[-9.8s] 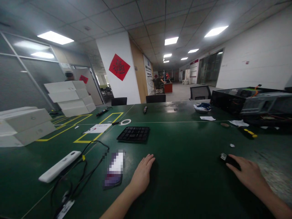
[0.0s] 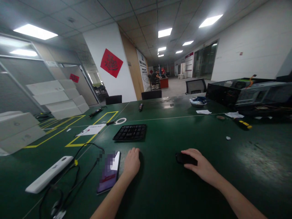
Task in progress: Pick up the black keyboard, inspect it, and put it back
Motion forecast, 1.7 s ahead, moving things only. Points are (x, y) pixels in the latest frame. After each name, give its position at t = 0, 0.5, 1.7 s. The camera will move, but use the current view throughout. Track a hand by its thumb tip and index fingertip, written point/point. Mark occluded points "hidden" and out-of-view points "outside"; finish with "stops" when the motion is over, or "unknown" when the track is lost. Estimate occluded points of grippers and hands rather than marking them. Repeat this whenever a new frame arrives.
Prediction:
small black stapler-like device: (186, 159) (232, 152) (232, 153)
left hand: (135, 155)/(139, 153) (139, 153)/(140, 153) (133, 133)/(129, 134)
right hand: (187, 163)/(183, 151) (230, 153)/(232, 145) (227, 153)/(234, 144)

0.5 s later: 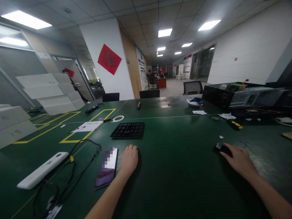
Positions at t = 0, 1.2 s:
left hand: (137, 150)/(137, 150) (131, 131)/(126, 132)

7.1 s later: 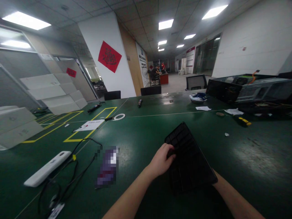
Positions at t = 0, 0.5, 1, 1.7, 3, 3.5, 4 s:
black keyboard-like grid tray: (189, 158) (189, 159) (176, 146) (120, 129) (117, 129) (117, 129) (120, 130)
small black stapler-like device: hidden hidden hidden (182, 159) (230, 148) stops
left hand: (172, 156)/(176, 152) (169, 152)/(171, 149) (166, 148)/(163, 141) (121, 129)/(116, 131) (158, 143)/(156, 138) (145, 136)/(147, 137) (120, 130)/(115, 131)

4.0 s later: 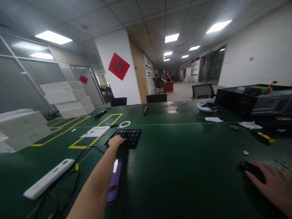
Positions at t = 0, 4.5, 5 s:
black keyboard-like grid tray: (126, 138) (202, 174) (197, 171)
left hand: (126, 139)/(121, 139) (183, 167)/(181, 162) (183, 168)/(177, 158)
right hand: (248, 171)/(251, 163) (197, 167)/(190, 168) (195, 174)/(190, 165)

